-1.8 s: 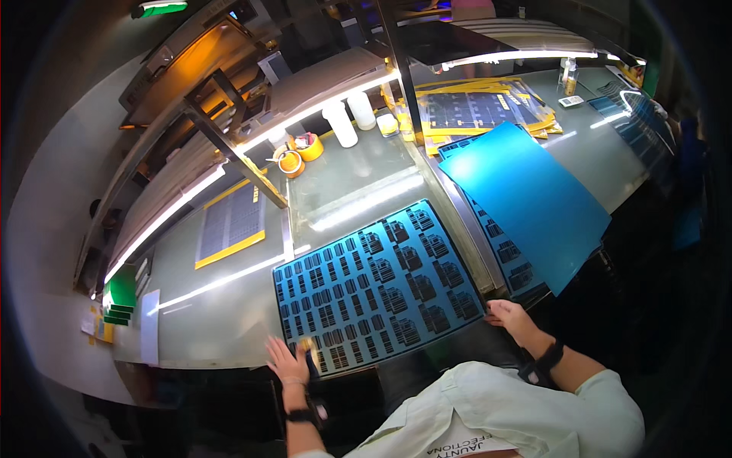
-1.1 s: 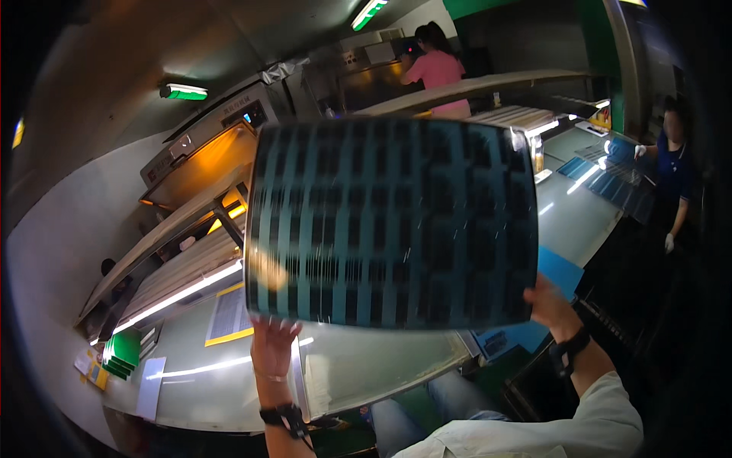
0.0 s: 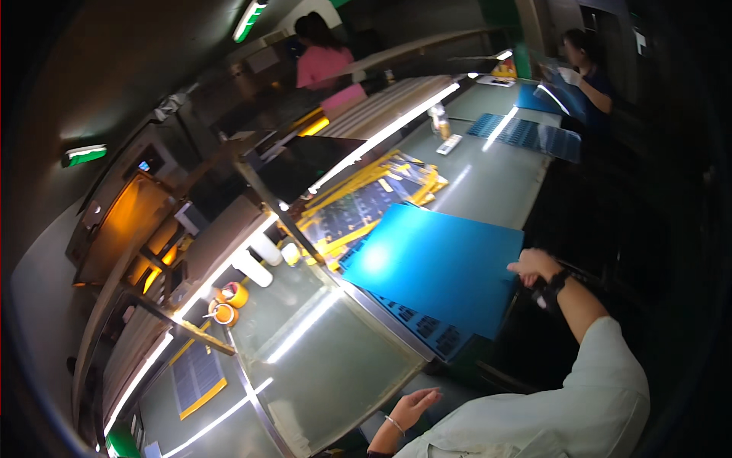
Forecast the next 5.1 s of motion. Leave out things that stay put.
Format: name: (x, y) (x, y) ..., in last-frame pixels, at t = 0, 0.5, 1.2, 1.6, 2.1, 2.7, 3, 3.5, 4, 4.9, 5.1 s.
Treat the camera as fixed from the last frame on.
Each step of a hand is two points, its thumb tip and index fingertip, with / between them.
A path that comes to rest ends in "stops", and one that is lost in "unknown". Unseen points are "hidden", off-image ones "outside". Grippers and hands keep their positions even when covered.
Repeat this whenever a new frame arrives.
plain blue panel: (437, 263) (437, 293) (559, 278) (676, 272) (618, 338) (594, 356) (595, 353) (592, 353) hidden hidden hidden
left hand: (432, 393)/(438, 390) (428, 365)/(440, 361) (483, 352)/(483, 335) (437, 382)/(436, 375) unknown
right hand: (507, 267)/(519, 277) (480, 355)/(477, 366) (617, 339)/(611, 335) (673, 322)/(669, 321) (614, 368)/(612, 375) (587, 383)/(586, 387) (587, 380)/(585, 384) (586, 379)/(586, 381) (587, 368)/(588, 376) (586, 384)/(589, 389) (588, 387)/(588, 391)

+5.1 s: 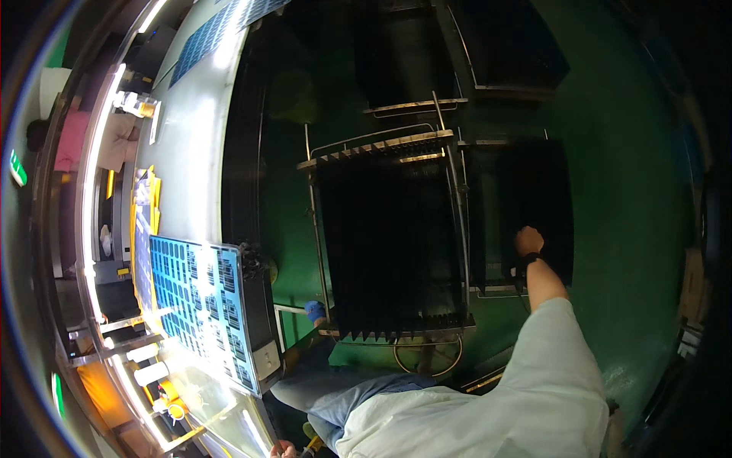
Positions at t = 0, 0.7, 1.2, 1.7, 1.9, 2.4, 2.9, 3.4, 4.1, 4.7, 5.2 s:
plain blue panel: hidden (599, 160) (72, 348) (137, 420) outside (239, 437) (254, 414) (249, 417) (227, 446) stops
clear film with black pattern: (200, 307) (200, 307) (200, 307) (200, 307) (200, 307) (200, 307) (200, 307) (199, 301) (137, 294) (238, 361) (244, 418)
right hand: (519, 233)/(524, 236) (648, 204)/(645, 229) (199, 324)/(189, 284) (186, 396)/(181, 391) (176, 441)/(165, 441) (283, 441)/(268, 439) (285, 378)/(268, 369) (264, 376)/(263, 373) (91, 324)/(93, 326) (263, 310)/(257, 291) (275, 387)/(277, 385)

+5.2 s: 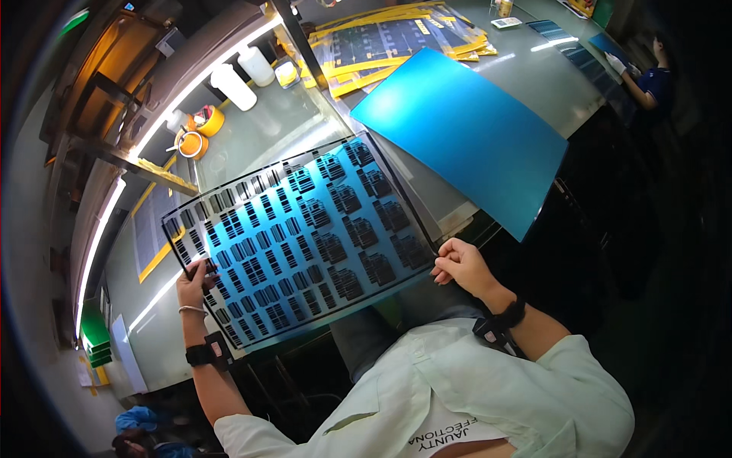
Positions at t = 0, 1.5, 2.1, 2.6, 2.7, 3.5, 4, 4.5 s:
plain blue panel: (311, 254) (311, 254) (311, 254) (311, 254) (311, 254) (311, 254) (310, 276) (269, 258)
clear film with black pattern: (300, 240) (328, 250) (335, 255) (341, 254) (342, 256) (335, 251) (330, 254) hidden
left hand: (202, 262)/(207, 262) (234, 263)/(222, 248) (239, 264)/(229, 255) (237, 264)/(226, 254) (239, 264)/(225, 256) (271, 315)/(246, 311) (283, 361)/(296, 359) (203, 347)/(178, 303)
right hand: (440, 260)/(441, 260) (469, 245)/(473, 242) (466, 246)/(464, 230) (375, 161)/(368, 142) (374, 161)/(368, 143) (479, 251)/(468, 229) (456, 216)/(430, 213) (399, 102)/(383, 111)

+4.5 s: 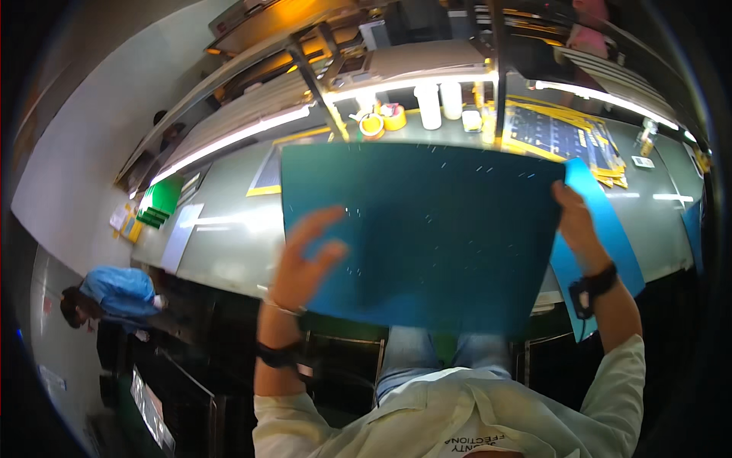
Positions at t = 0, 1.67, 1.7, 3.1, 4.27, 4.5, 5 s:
plain blue panel: (421, 235) (432, 262) stops
plain blue panel: (600, 240) (586, 266) (587, 267) (586, 255) stops
clear film with black pattern: hidden (589, 263) (590, 264) (573, 261) (435, 256) (436, 255) (431, 260)
left hand: (337, 258)/(330, 216) (544, 262)/(569, 275) (545, 263)/(569, 276) (502, 235)/(502, 240) (320, 281)/(325, 283) (321, 280)/(326, 283) (331, 299)/(326, 298)
right hand: (557, 183)/(543, 184) (550, 361)/(564, 340) (544, 360)/(557, 343) (623, 348)/(622, 346) (514, 332)/(523, 330) stops

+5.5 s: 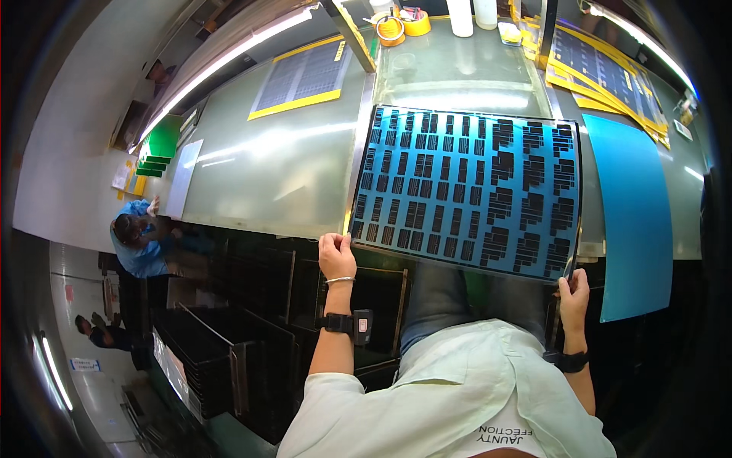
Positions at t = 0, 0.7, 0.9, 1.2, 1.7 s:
clear film with black pattern: (467, 189) (469, 191) (471, 193) (478, 198) (482, 202)
left hand: (348, 234)/(341, 241) (356, 243)/(362, 253) (356, 252)/(359, 263) (356, 259)/(356, 269) (394, 215)/(377, 185)
right hand: (563, 278)/(567, 281) (570, 276)/(574, 278) (575, 279)/(583, 270) (565, 192)/(569, 165) (565, 159)/(572, 139)

